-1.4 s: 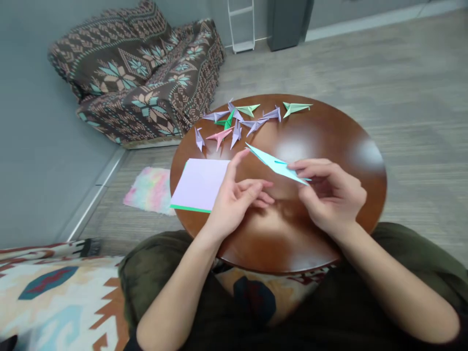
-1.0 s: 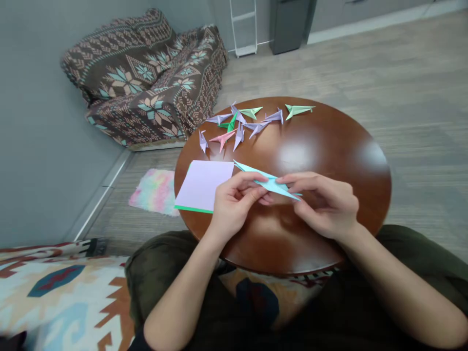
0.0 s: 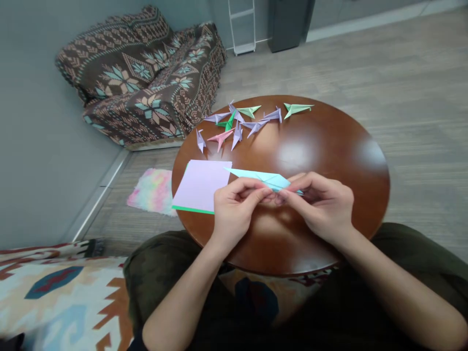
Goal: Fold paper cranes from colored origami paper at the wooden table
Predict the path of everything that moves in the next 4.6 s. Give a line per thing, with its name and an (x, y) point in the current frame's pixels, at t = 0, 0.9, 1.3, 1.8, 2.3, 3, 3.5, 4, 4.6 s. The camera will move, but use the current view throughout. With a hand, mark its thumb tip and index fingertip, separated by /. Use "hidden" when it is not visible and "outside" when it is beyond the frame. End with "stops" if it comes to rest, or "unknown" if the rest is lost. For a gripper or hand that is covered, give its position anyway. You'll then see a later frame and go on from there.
left hand: (273, 187)/(267, 191) (279, 190)/(269, 193) (279, 189)/(268, 191) (279, 189)/(267, 196) (277, 189)/(278, 183) (274, 189)/(273, 181) (278, 190)/(274, 182) (276, 193)/(279, 187) (278, 186)/(270, 179)
right hand: (280, 194)/(285, 199) (281, 193)/(288, 199) (279, 190)/(288, 196) (278, 190)/(297, 198) (279, 187)/(298, 183) (278, 188)/(292, 186) (278, 190)/(293, 191) (278, 190)/(290, 179) (280, 182)/(294, 182)

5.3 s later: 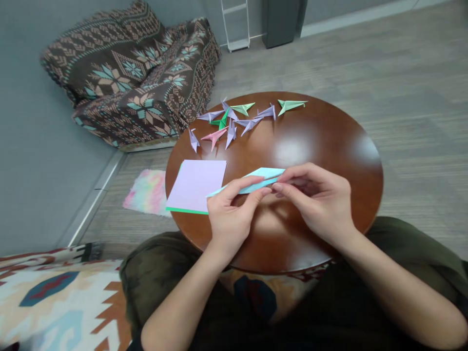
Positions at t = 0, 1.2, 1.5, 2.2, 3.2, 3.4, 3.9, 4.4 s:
light blue folded origami paper: (256, 179) (257, 182) (255, 181) (274, 191) (270, 214) (272, 217) (267, 215) (271, 216)
left hand: (270, 188)/(265, 179) (271, 189)/(269, 186) (266, 186)/(263, 178) (249, 180)/(251, 169) (277, 190)/(268, 193) (266, 186)/(259, 190) (275, 190)/(267, 195) (273, 191)/(268, 195)
right hand: (274, 186)/(279, 185) (272, 188)/(284, 186) (281, 175)/(286, 171) (279, 184)/(290, 185) (263, 201)/(269, 206) (263, 206)/(269, 210) (259, 201)/(266, 205) (257, 204)/(266, 204)

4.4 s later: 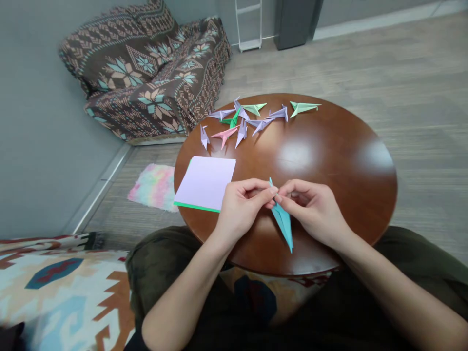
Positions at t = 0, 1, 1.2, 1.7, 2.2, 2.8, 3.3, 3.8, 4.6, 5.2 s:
light blue folded origami paper: (282, 216) (287, 215) (288, 216) (288, 227) (293, 229) (292, 227) (282, 215) (274, 207) (268, 205) (265, 211)
left hand: (286, 191)/(279, 196) (289, 194)/(275, 195) (289, 195)/(276, 195) (271, 208)/(270, 207) (252, 201)/(253, 203) (274, 204)/(271, 205) (275, 200)/(270, 201) (269, 193)/(263, 195) (278, 188)/(269, 189) (289, 204)/(273, 195)
right hand: (269, 203)/(277, 204) (279, 194)/(280, 199) (279, 197)/(280, 200) (275, 209)/(276, 213) (276, 214)/(276, 218) (276, 208)/(276, 211) (278, 206)/(278, 207) (283, 206)/(280, 208) (269, 207)/(274, 206) (281, 190)/(284, 195)

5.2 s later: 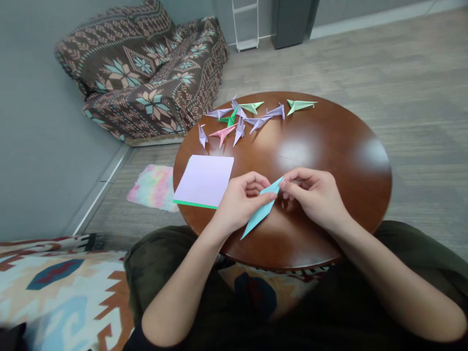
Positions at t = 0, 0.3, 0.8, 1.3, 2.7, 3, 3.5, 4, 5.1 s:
light blue folded origami paper: (263, 207) (264, 203) (273, 196) (275, 204) (282, 187) (282, 189) (270, 191) (279, 185) (263, 210)
left hand: (286, 199)/(270, 191) (282, 200)/(268, 190) (279, 195)/(272, 192) (282, 194)/(277, 196) (271, 189)/(268, 179) (272, 192)/(270, 190) (266, 197)/(262, 196) (261, 175)/(255, 177) (280, 187)/(278, 194)
right hand: (278, 186)/(281, 190) (275, 188)/(277, 179) (274, 192)/(276, 191) (275, 192)/(283, 176) (280, 194)/(279, 192) (278, 195)/(278, 198) (276, 197)/(274, 204) (272, 179)/(273, 181) (275, 176)/(275, 182)

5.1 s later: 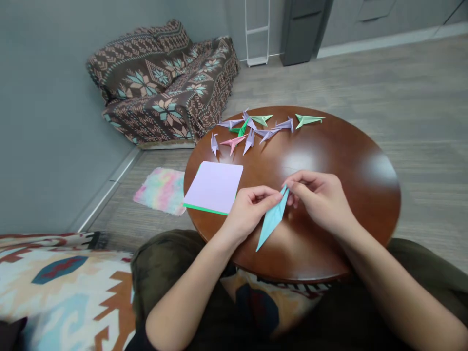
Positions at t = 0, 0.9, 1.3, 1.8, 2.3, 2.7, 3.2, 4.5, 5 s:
light blue folded origami paper: (273, 217) (282, 197) (280, 196) (277, 189) (278, 190) (279, 192) (278, 193) (268, 217) (264, 220)
left hand: (291, 197)/(288, 203) (284, 189)/(275, 194) (278, 186)/(271, 193) (272, 185)/(263, 193) (270, 181)/(266, 188) (275, 185)/(268, 193) (268, 182)/(264, 189) (283, 198)/(277, 202) (276, 195)/(275, 202)
right hand: (285, 185)/(284, 192) (282, 192)/(277, 193) (276, 194)/(274, 191) (273, 199)/(286, 190) (275, 196)/(284, 192) (272, 196)/(280, 192) (273, 198)/(277, 195) (280, 194)/(280, 197) (276, 195)/(277, 198)

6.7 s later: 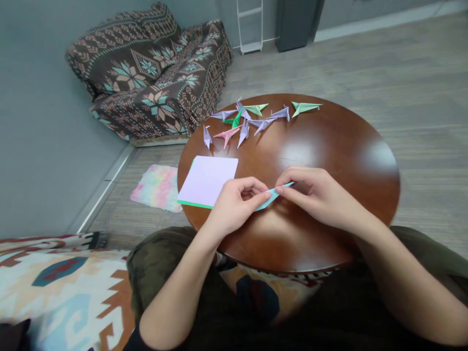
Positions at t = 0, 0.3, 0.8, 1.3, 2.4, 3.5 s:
light blue folded origami paper: (268, 199) (270, 200) (273, 208) (259, 201) (268, 203) (277, 194)
left hand: (275, 195)/(270, 198) (270, 196)/(268, 203) (273, 205)/(271, 211) (261, 198)/(259, 204) (258, 198)/(260, 200) (294, 197)/(290, 194)
right hand: (278, 190)/(278, 195) (281, 194)/(282, 201) (281, 204)/(285, 208) (294, 182)/(294, 186) (282, 196)/(288, 202) (280, 178)/(285, 184)

